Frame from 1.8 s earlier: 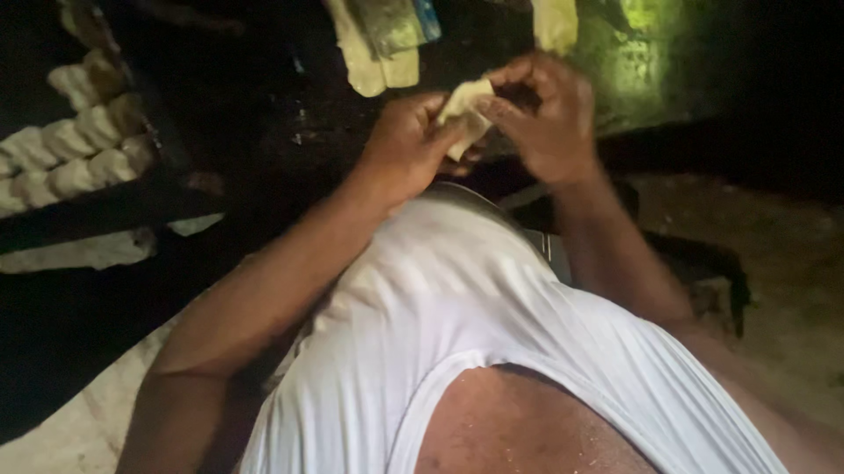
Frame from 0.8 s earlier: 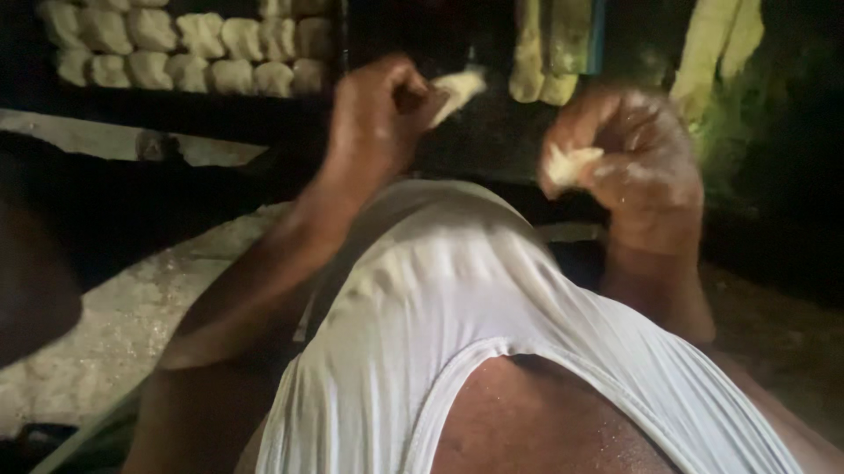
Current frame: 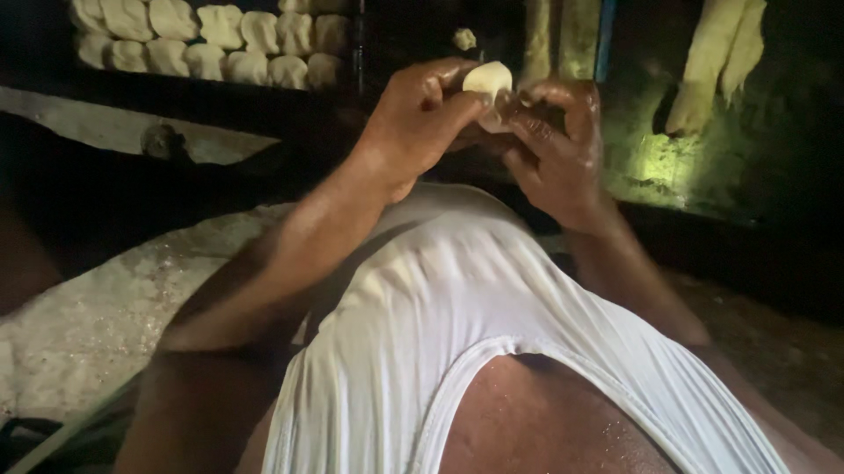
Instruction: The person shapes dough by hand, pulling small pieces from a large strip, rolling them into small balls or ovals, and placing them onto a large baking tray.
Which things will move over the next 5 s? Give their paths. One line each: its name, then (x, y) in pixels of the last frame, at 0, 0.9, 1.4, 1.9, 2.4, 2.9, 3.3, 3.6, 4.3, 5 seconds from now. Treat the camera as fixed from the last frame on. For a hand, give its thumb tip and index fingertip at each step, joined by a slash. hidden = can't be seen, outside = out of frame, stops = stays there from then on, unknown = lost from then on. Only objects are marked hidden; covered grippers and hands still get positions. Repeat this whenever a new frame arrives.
metal dough scraper with blue handle: (584, 39) (584, 39) (584, 39) (607, 4) (661, 29) (769, 17) (769, 17) (769, 17) (769, 17) hidden
long dough strip: (562, 85) (562, 85) (562, 85) (562, 85) (562, 85) (645, 30) (693, 142) (678, 137) (667, 142) (684, 138)
small dough piece: (488, 82) (466, 142) hidden hidden hidden hidden hidden hidden hidden hidden
left hand: (487, 103)/(504, 86) (298, 66)/(288, 25) (363, 120)/(355, 81) (334, 50)/outside (305, 7)/outside (530, 100)/(534, 24) (549, 137)/(554, 121) (561, 156)/(578, 108) (548, 143)/(557, 116) (558, 110)/(564, 89)
right hand: (507, 136)/(509, 114) (471, 154)/(466, 127) (396, 21)/outside (609, 44)/(643, 3) (658, 33)/(675, 23) (589, 38)/outside (710, 168)/(731, 154) (653, 167)/(676, 144) (598, 172)/(621, 140) (557, 168)/(586, 127)

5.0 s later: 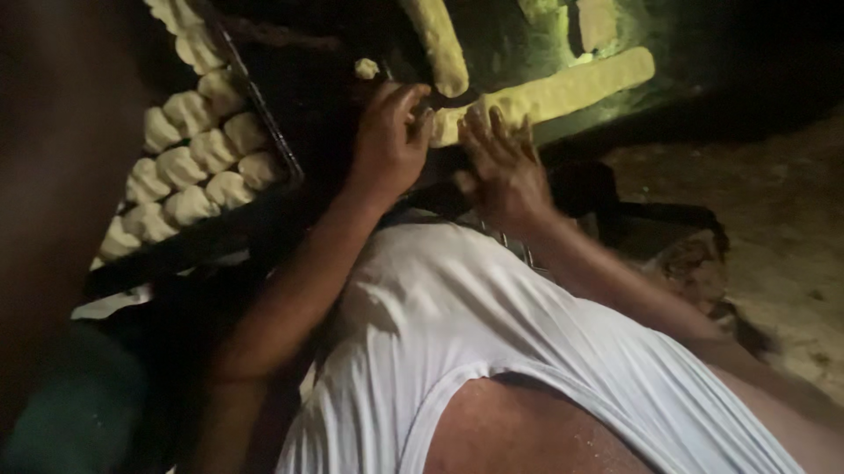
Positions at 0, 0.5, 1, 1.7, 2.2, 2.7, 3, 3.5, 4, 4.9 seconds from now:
metal dough scraper with blue handle: hidden hidden (505, 49) (524, 71) (589, 68) (610, 52) (564, 41) (442, 12) stops
long dough strip: (543, 97) (521, 104) (488, 113) (488, 113) hidden hidden hidden hidden hidden hidden
small dough piece: hidden hidden hidden (411, 145) (411, 145) (411, 145) (379, 174) (181, 216) (341, 161) (408, 115)
left hand: (430, 112)/(426, 89) (415, 125)/(413, 105) (407, 124)/(405, 102) (400, 116)/(401, 102) (381, 132)/(381, 119) (368, 153)/(357, 139) (380, 182)/(371, 170) (247, 179)/(191, 156) (369, 142)/(365, 136) (416, 129)/(381, 80)
right hand: (461, 163)/(469, 110) (497, 38)/(487, 41) outside (554, 70)/(575, 28) (619, 55)/(630, 29) (650, 27)/(659, 11) outside (339, 160)/(331, 154) (375, 116)/(374, 88) (421, 71)/(426, 58)

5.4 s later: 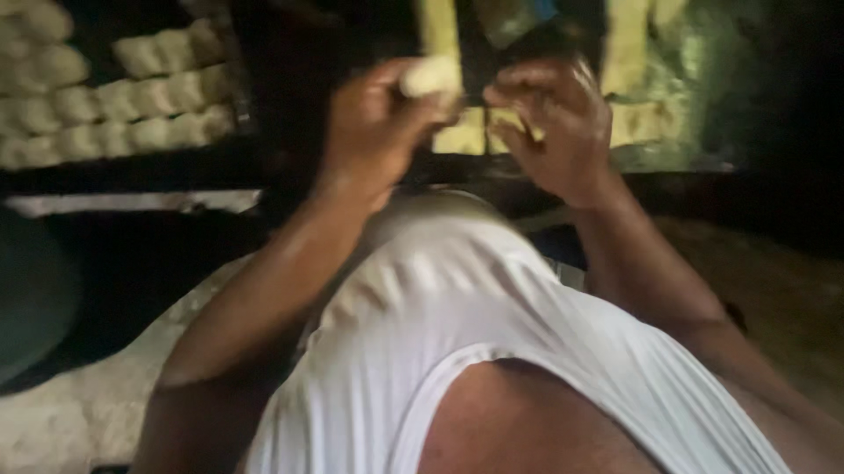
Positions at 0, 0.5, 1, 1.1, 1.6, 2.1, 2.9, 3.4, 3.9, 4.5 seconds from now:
small dough piece: (429, 76) (436, 96) (405, 107) (391, 113) (254, 173) hidden hidden hidden hidden hidden
small dough piece: (459, 133) (459, 133) (459, 133) (459, 133) (459, 133) (459, 133) (459, 133) (489, 143) (453, 96) (440, 116)
left hand: (441, 94)/(440, 68) (428, 113)/(425, 84) (433, 114)/(441, 91) (419, 122)/(423, 90) (343, 145)/(331, 111) (204, 135)/(172, 114) (201, 94)/(209, 104) (472, 155)/(474, 135) (440, 122)/(442, 115) (454, 120)/(454, 108)
right hand: (490, 125)/(500, 99) (684, 49)/(693, 31) (461, 135)/(456, 123) (450, 142)/(445, 117) (347, 137)/(324, 122) (290, 52)/(280, 40) (584, 71)/(568, 71) (503, 145)/(497, 131) (686, 26)/(698, 23) (549, 120)/(543, 106)

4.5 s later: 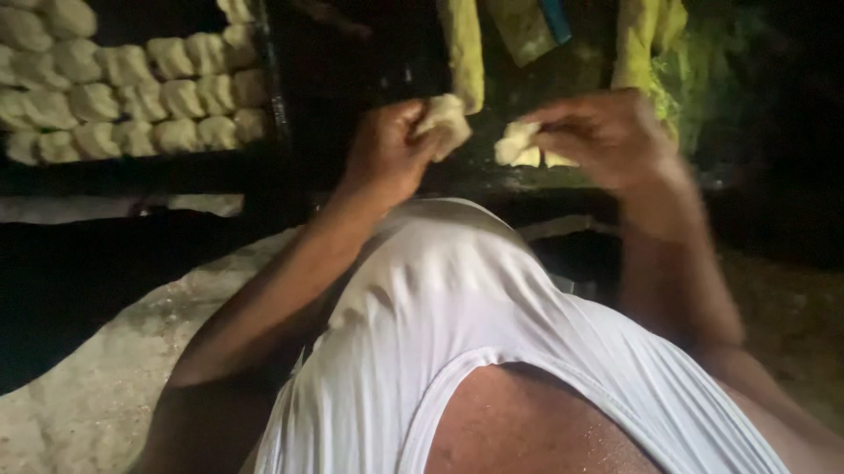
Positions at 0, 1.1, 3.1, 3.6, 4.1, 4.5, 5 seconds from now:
small dough piece: (443, 124) (468, 126) (226, 61) hidden hidden hidden hidden
small dough piece: (525, 157) (525, 157) (525, 157) (525, 157) (525, 157) (563, 136) (491, 83)
left hand: (450, 128)/(450, 116) (469, 135)/(449, 128) (241, 112)/(200, 83) unknown
right hand: (543, 131)/(537, 118) (495, 116)/(493, 94) (349, 52)/outside (440, 91)/(431, 81) (586, 118)/(579, 109) (543, 150)/(555, 132) (682, 48)/(675, 47)

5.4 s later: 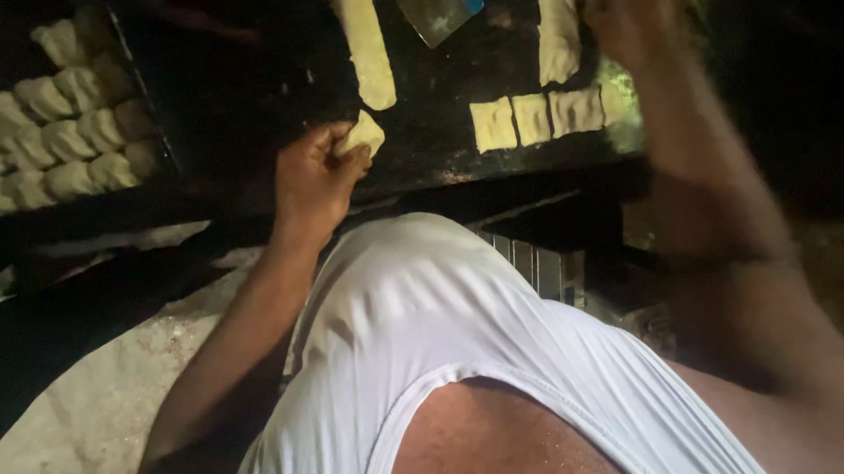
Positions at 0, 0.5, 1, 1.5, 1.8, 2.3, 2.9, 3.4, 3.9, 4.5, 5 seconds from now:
small dough piece: (361, 136) (401, 125) (397, 124) (430, 132) (434, 138) (393, 124) (413, 172) hidden hidden hidden hidden
small dough piece: (493, 125) (493, 125) (493, 125) (493, 125) (493, 125) (493, 125) (493, 125) (493, 125) (493, 125) (493, 125) (523, 133)
left hand: (369, 149)/(363, 131) (408, 142)/(406, 113) (392, 125)/(410, 104) (425, 159)/(403, 147) (438, 158)/(448, 145) (396, 157)/(394, 151) (174, 156)/(139, 126) (117, 165)/(61, 147) unknown
right hand: (603, 2)/outside (431, 132)/(430, 115) (398, 162)/(414, 127) (438, 136)/(440, 96) (427, 115)/(447, 110) (403, 130)/(390, 86) (410, 188)/(402, 157) (209, 50)/(208, 15) (352, 74)/(343, 66) (568, 103)/(563, 99) (535, 136)/(542, 126)

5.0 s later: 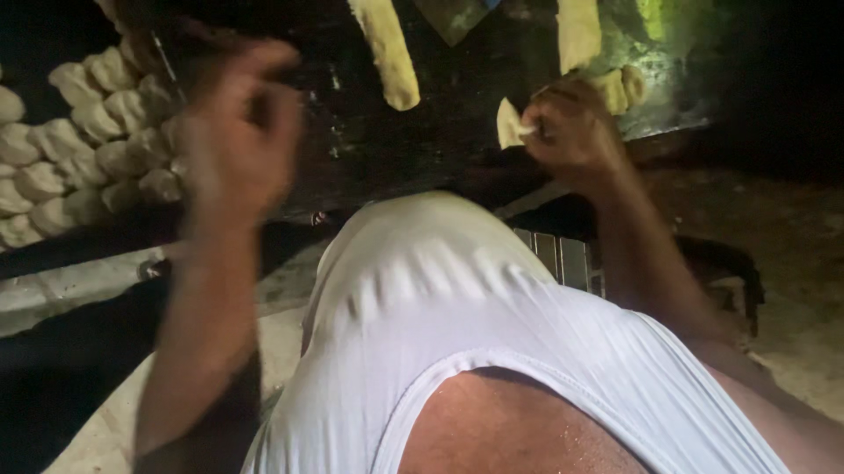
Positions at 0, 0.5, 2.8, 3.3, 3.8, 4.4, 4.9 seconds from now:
small dough piece: (512, 124) (402, 140) (295, 175) hidden hidden hidden hidden
small dough piece: (531, 144) (531, 144) (531, 144) (531, 144) (531, 144) (585, 88) (524, 101)
left hand: (278, 105)/(280, 77) (399, 136)/(408, 134) (164, 198)/(115, 179) (162, 190)/(131, 176) (125, 97)/(127, 87) (186, 65)/(160, 14) (496, 143)/(492, 108)
right hand: (524, 127)/(530, 117) (422, 130)/(416, 95) (355, 143)/(336, 112) unknown

